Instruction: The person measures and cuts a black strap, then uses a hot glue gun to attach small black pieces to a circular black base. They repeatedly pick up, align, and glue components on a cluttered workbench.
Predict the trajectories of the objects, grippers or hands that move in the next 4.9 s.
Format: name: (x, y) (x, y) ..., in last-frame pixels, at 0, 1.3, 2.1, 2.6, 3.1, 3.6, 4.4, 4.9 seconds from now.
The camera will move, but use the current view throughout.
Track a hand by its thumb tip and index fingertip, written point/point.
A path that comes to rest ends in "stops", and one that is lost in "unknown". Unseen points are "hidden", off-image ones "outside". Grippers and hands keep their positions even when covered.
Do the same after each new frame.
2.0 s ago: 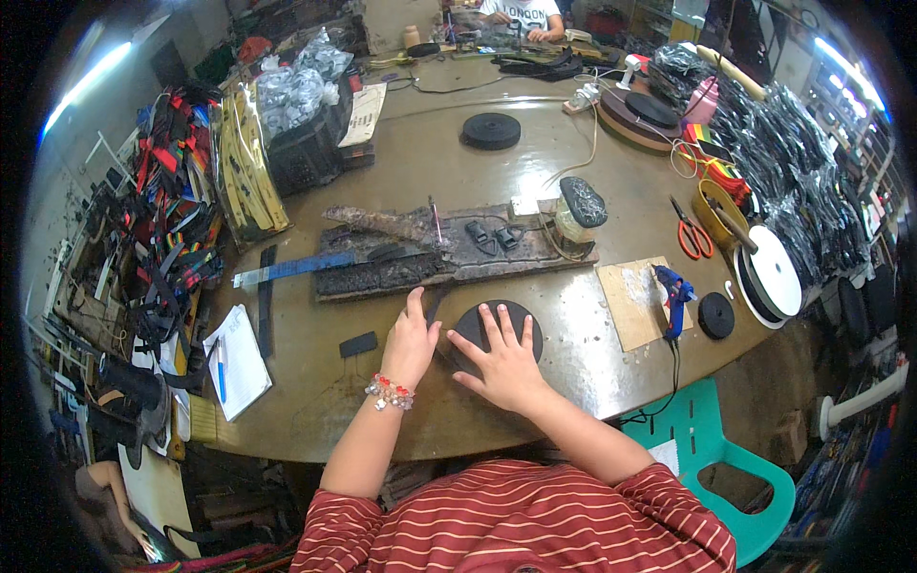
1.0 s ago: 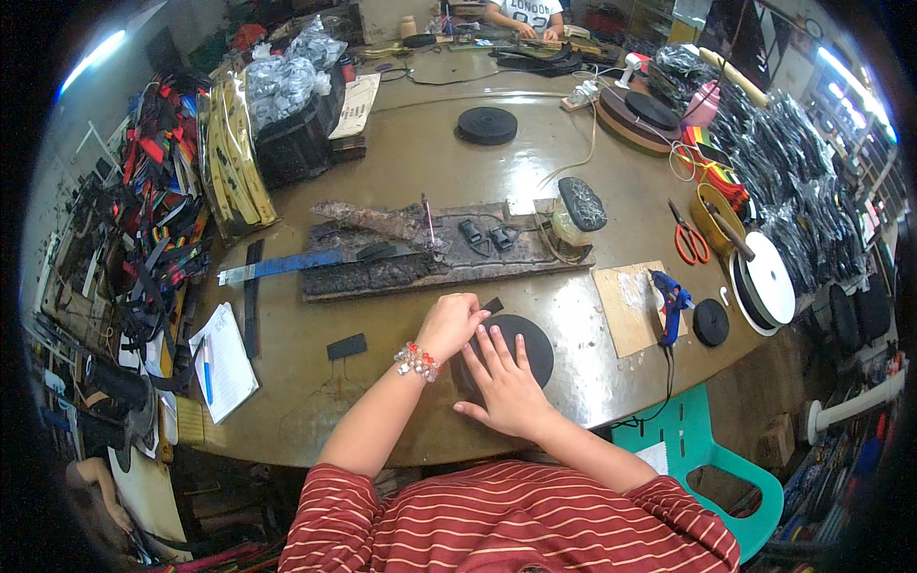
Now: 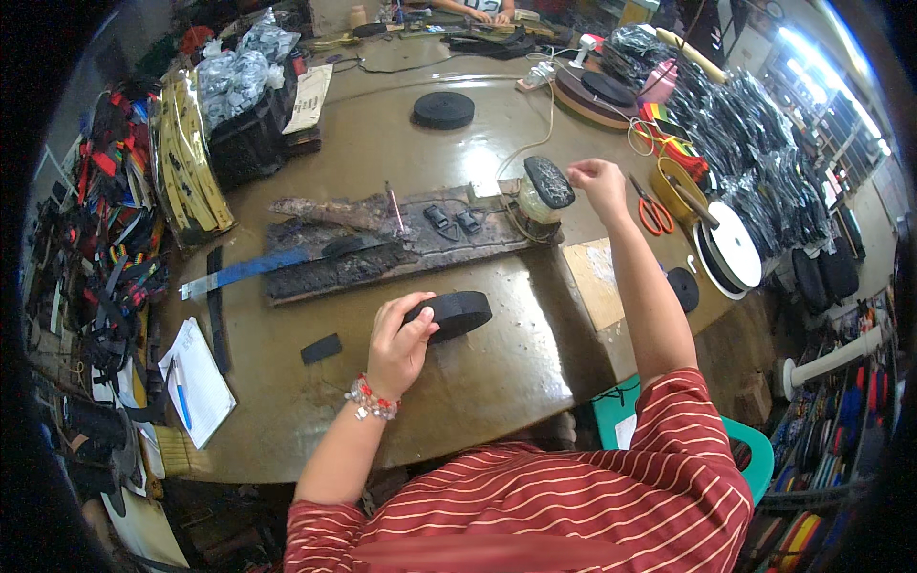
large black webbing roll: (450, 314) (469, 360) (479, 358) (716, 332) (665, 411) (656, 415) stops
small black webbing roll: (683, 289) (673, 287) (608, 227) (551, 183) stops
short black strap piece: (321, 348) (321, 348) (321, 348) (321, 348) (321, 348) (365, 350) (440, 351) (455, 354)
left hand: (436, 324)/(434, 306) (449, 339)/(451, 326) (461, 346)/(450, 311) (470, 366)/(459, 308) (450, 339)/(449, 312) (351, 352)/(351, 327) (427, 354)/(423, 357) (407, 325)/(394, 327)
right hand: (575, 171)/(577, 169) (674, 267)/(712, 263) (496, 346)/(505, 317) (712, 354)/(730, 342) (673, 410)/(674, 419) (729, 317)/(742, 313) (449, 343)/(455, 333) (488, 221)/(488, 217)

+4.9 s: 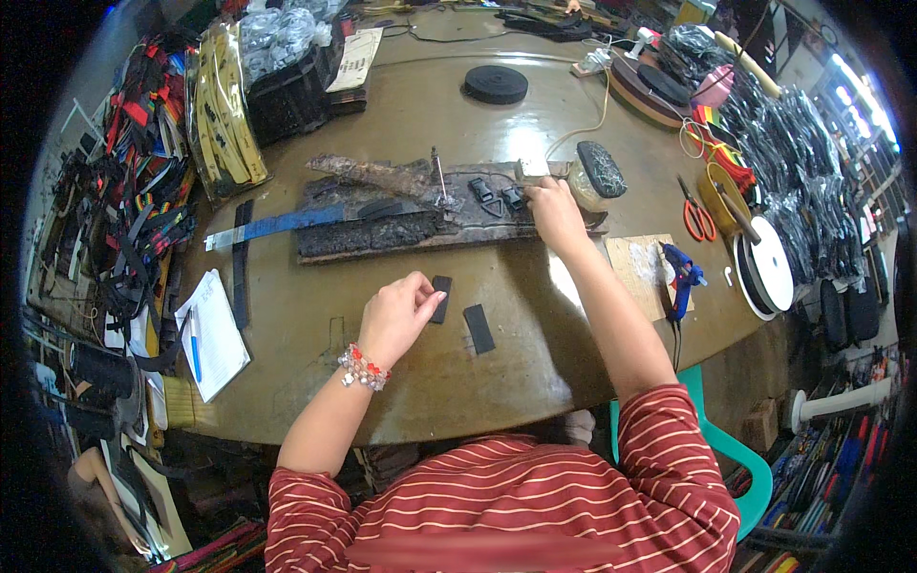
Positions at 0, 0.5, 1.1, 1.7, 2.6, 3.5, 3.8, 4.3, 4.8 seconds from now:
short black strap piece: (479, 328) (479, 328) (479, 328) (479, 328) (479, 328) (479, 328) (484, 327) (495, 368) (525, 368)
small black strap ring: hidden hidden (406, 342) (419, 326) (424, 328) (448, 324) (459, 343) (502, 365) hidden
wooden-handled hammer: (736, 213) (736, 213) (739, 209) (742, 203) (581, 326) stops
orange-handled scissors: (695, 213) (695, 213) (695, 213) (695, 213) (681, 213) (737, 213) stops
left hand: (438, 298)/(424, 298) (475, 313)/(480, 305) (396, 334)/(398, 330) (410, 316)/(413, 312) (415, 322)/(415, 315) (436, 322)/(439, 314) (448, 343)/(450, 336) (486, 361)/(488, 353) (517, 373)/(515, 349)
right hand: (532, 201)/(533, 197) (489, 320)/(485, 318) (721, 191)/(729, 178) (745, 233)/(742, 230) (689, 234)/(700, 232) (519, 329)/(517, 310) (489, 331)/(488, 314) (514, 362)/(506, 358) (670, 301)/(685, 298)

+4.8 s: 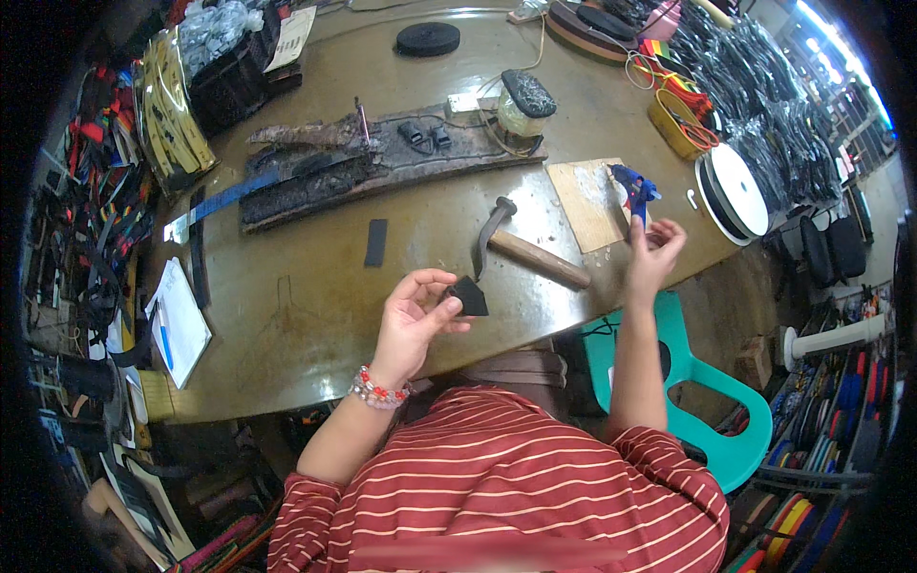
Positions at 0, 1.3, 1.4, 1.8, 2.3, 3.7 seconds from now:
short black strap piece: (466, 298) (413, 289) (416, 288) (416, 283) (414, 278) (450, 302)
blue hot glue gun: (636, 192) (501, 309) (498, 309) (501, 314) (652, 196) (649, 201)
left hand: (458, 304)/(453, 279) (412, 298)/(402, 270) (415, 296)/(404, 269) (413, 292)/(402, 267) (401, 281)/(398, 263) (442, 324)/(442, 311)
right hand: (624, 220)/(642, 217) (495, 329)/(525, 310) (495, 330)/(524, 313) (503, 333)/(528, 316) (639, 205)/(659, 212) (459, 302)/(466, 296)

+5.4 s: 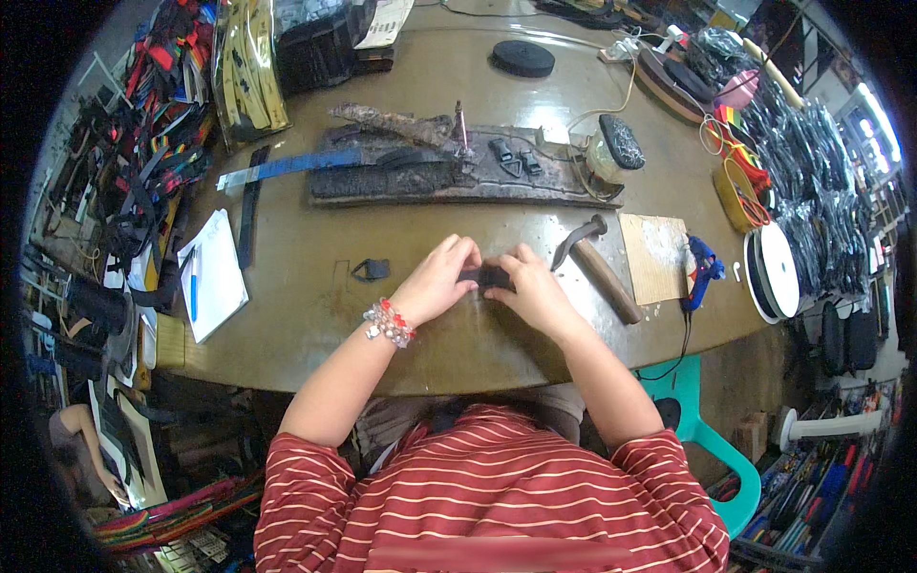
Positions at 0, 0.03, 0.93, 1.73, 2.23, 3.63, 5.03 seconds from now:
short black strap piece: (487, 276) (490, 280) (631, 278) (583, 348) (427, 295) (423, 318) (504, 337)
small black strap ring: hidden hidden (599, 242) (560, 331) (400, 288) hidden (483, 340)
blue hot glue gun: (702, 268) (702, 268) (702, 268) (702, 268) (711, 220) (721, 281) (702, 296)
left hand: (477, 282)/(475, 264) (481, 281)/(477, 264) (588, 250)/(590, 238) (571, 338)/(570, 316) (410, 292)/(419, 272) (409, 328)/(412, 298) (504, 347)/(500, 330)
right hand: (499, 281)/(503, 259) (498, 287)/(503, 268) (631, 283)/(632, 271) (658, 301)/(681, 289) (697, 229)/(715, 229) (701, 276)/(704, 288) (515, 347)/(518, 344)

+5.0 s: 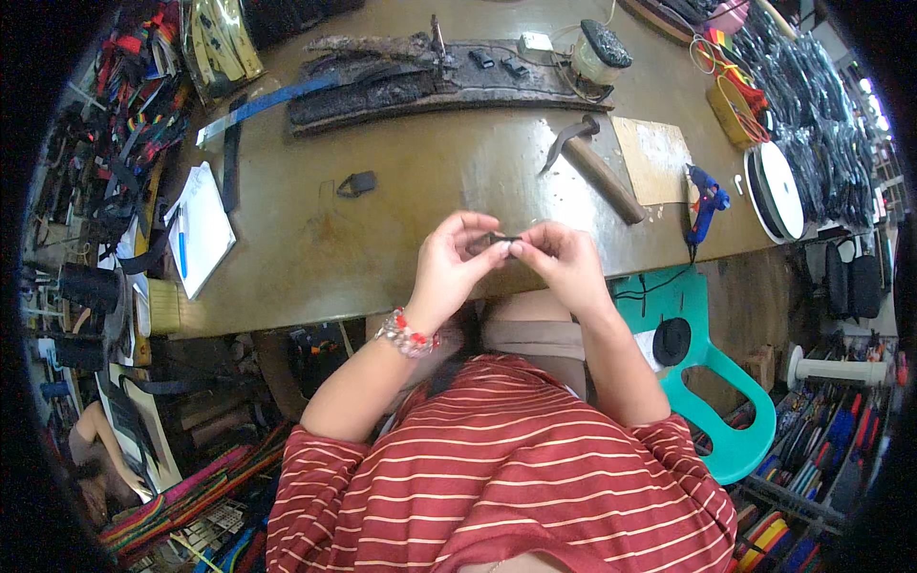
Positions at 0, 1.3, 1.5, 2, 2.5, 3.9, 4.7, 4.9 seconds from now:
short black strap piece: (502, 241) (508, 239) (506, 241) (332, 184) hidden (272, 180) stops
wooden-handled hammer: (598, 172) (574, 258) (559, 244) (608, 185) (603, 178) (575, 160) stops
left hand: (502, 247)/(496, 231) (496, 253)/(492, 247) (503, 253)/(491, 245) (346, 185)/(340, 169) (293, 168)/(294, 160) (233, 194)/(233, 180) (245, 194)/(236, 186) (243, 195)/(236, 187)
right hand: (513, 249)/(517, 247) (569, 297)/(569, 250) (576, 268)/(575, 225) (620, 210)/(626, 184) (616, 212)/(622, 186) (586, 191)/(587, 164) (593, 181)/(594, 154) (592, 183)/(594, 155)

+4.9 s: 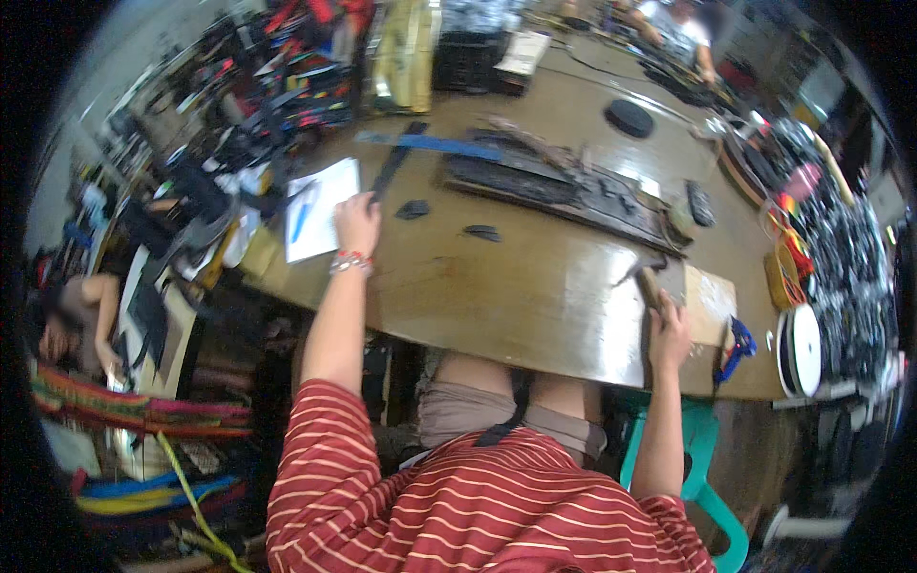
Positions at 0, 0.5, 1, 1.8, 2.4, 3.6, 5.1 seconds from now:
left hand: (374, 206)/(370, 196) (361, 210)/(358, 196) (356, 209)/(353, 192) (367, 213)/(364, 198) (374, 213)/(364, 197) (376, 194)/(372, 177) (417, 143)/(418, 149)

